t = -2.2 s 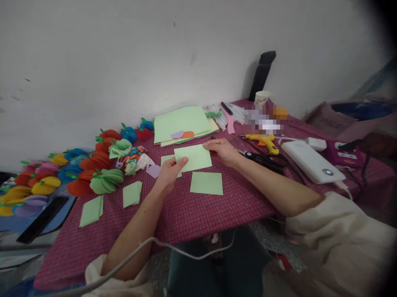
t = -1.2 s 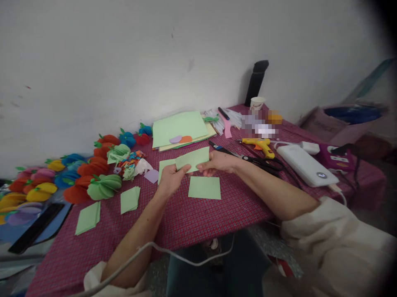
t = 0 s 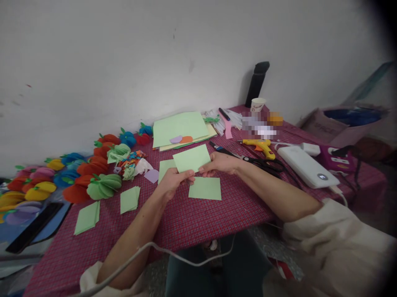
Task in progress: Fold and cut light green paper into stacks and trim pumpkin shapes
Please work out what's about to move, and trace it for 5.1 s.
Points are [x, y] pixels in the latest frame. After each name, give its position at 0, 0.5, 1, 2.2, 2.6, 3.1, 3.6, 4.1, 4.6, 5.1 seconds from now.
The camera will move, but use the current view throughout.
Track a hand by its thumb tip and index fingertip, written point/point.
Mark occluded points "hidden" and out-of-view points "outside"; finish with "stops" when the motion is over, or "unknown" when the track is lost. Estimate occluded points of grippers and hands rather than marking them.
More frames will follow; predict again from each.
light green folded paper: [192, 158] [195, 157] [179, 157] [189, 157] [192, 167] [186, 160] [193, 206] [193, 197] [191, 187] [187, 162]
left hand: [193, 172]/[194, 176] [183, 164]/[191, 168] [185, 167]/[186, 167] [189, 164]/[191, 165] [192, 170]/[192, 172] [179, 159]/[178, 156] [202, 188]/[203, 188] [198, 184]/[200, 188] [184, 172]/[182, 176] [180, 160]/[179, 154]
right hand: [201, 171]/[201, 173] [205, 168]/[205, 170] [208, 159]/[207, 161] [201, 151]/[200, 156] [203, 152]/[201, 157] [193, 170]/[194, 176] [205, 200]/[206, 201] [204, 190]/[213, 193] [209, 182]/[212, 187] [204, 169]/[203, 175]

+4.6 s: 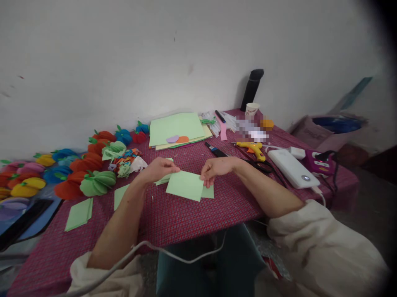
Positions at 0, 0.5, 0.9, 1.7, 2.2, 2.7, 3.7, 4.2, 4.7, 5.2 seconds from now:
light green folded paper: [185, 186] [182, 162] [159, 156] [172, 166] [181, 197] [180, 197] [202, 181] stops
light green folded paper: [208, 191] [208, 191] [198, 191] [198, 173] [196, 166] stops
black and blue utility knife: [218, 152] [218, 152] [218, 152] [218, 152] [218, 152] [218, 152] [218, 152] [220, 156] [236, 191] [235, 205]
left hand: [179, 171]/[177, 175] [175, 160]/[174, 153] [154, 157]/[149, 149] [166, 162]/[160, 151] [182, 175]/[182, 172] [183, 183]/[182, 186] [206, 193]/[206, 171] [202, 194]/[203, 176] [200, 190]/[203, 181] [200, 188]/[202, 180]
right hand: [202, 181]/[205, 186] [198, 168]/[197, 175] [200, 190]/[200, 176] [197, 158]/[200, 158] [187, 187]/[195, 191] [188, 191]/[195, 196] [214, 161]/[218, 168] [220, 163]/[223, 155] [245, 201]/[232, 185] [247, 219]/[234, 198]

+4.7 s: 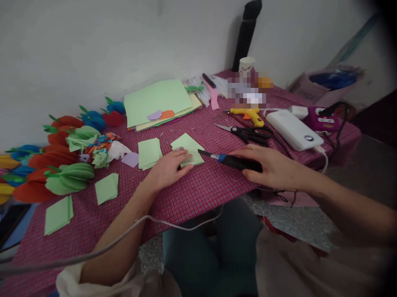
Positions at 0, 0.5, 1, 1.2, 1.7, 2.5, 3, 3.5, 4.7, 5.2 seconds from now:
black and blue utility knife: [234, 162] [234, 179] [227, 176] [226, 175] [226, 174] [217, 172] [219, 170] [212, 166] [211, 159] [211, 156]
left hand: [192, 167]/[195, 157] [192, 165]/[194, 157] [194, 160]/[195, 147] [197, 164]/[198, 149] [198, 165]/[199, 149] unknown
right hand: [245, 171]/[228, 156] [247, 190]/[232, 171] [233, 187]/[223, 167] [231, 185]/[221, 167] [234, 183]/[222, 166] [229, 180]/[217, 164] [231, 177]/[219, 162] [221, 170]/[210, 156] [218, 165]/[209, 152] [219, 164]/[210, 151]

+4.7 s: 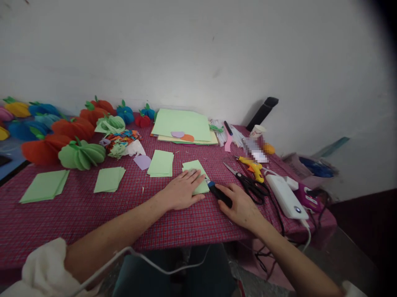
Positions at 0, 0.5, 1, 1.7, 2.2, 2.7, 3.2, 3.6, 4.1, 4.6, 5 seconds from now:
light green folded paper: [199, 185] [200, 183] hidden hidden hidden [202, 183] [197, 181] [196, 180] [196, 172] [187, 160] [164, 143]
black and blue utility knife: [218, 192] [221, 190] [226, 188] [223, 185] [222, 183] [231, 170] [236, 170] stops
left hand: [204, 196]/[206, 175] [199, 184]/[202, 169] unknown
right hand: [222, 201]/[217, 185] [223, 200]/[218, 185] [221, 198]/[218, 184] [220, 193]/[216, 180] [219, 192]/[216, 179] [229, 180]/[229, 169] [203, 167]/[198, 162] [196, 171]/[194, 165] [205, 164]/[201, 164] [204, 153]/[200, 151] [201, 159]/[197, 157]

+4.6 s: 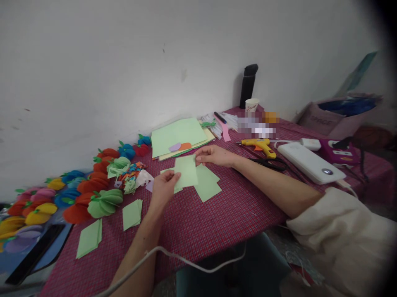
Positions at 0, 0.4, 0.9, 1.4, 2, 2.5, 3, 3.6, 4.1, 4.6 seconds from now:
light green folded paper: [186, 172] [161, 166] [204, 188] [197, 182] [186, 171] [188, 171] [190, 170] [189, 170] [191, 173] [190, 168]
left hand: [180, 174]/[179, 176] [158, 170]/[158, 172] [201, 192]/[204, 189] [194, 185]/[195, 186] [186, 173]/[183, 169] [183, 173]/[183, 174] [190, 179]/[186, 174] [190, 178]/[179, 160] [193, 180]/[179, 159] [190, 181]/[178, 160]
right hand: [198, 159]/[195, 158] [200, 165]/[198, 163] [204, 173]/[199, 173] [196, 168]/[195, 172] [193, 158]/[187, 162] [191, 164]/[186, 165] [192, 172]/[186, 169] [193, 177]/[186, 172] [195, 180]/[187, 170] [191, 170]/[186, 168]

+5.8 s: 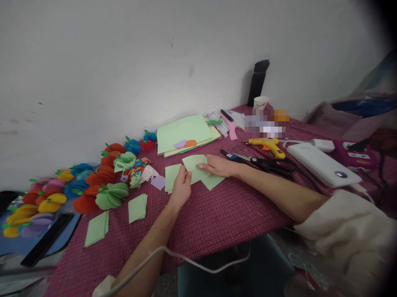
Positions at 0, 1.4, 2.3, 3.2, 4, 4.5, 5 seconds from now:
light green folded paper: [195, 167] [171, 180] [179, 176] stops
light green folded paper: [212, 181] [212, 181] [210, 176] [198, 172] [213, 182] stops
left hand: [192, 172]/[193, 166] [168, 177]/[166, 177] [200, 187]/[208, 183] [189, 169]/[188, 172] [217, 198]/[215, 182] stops
right hand: [200, 168]/[200, 170] [181, 173]/[184, 173] [204, 166]/[205, 165] [209, 168]/[210, 172] [234, 160]/[238, 158] [251, 158]/[251, 157] [240, 174]/[236, 168]

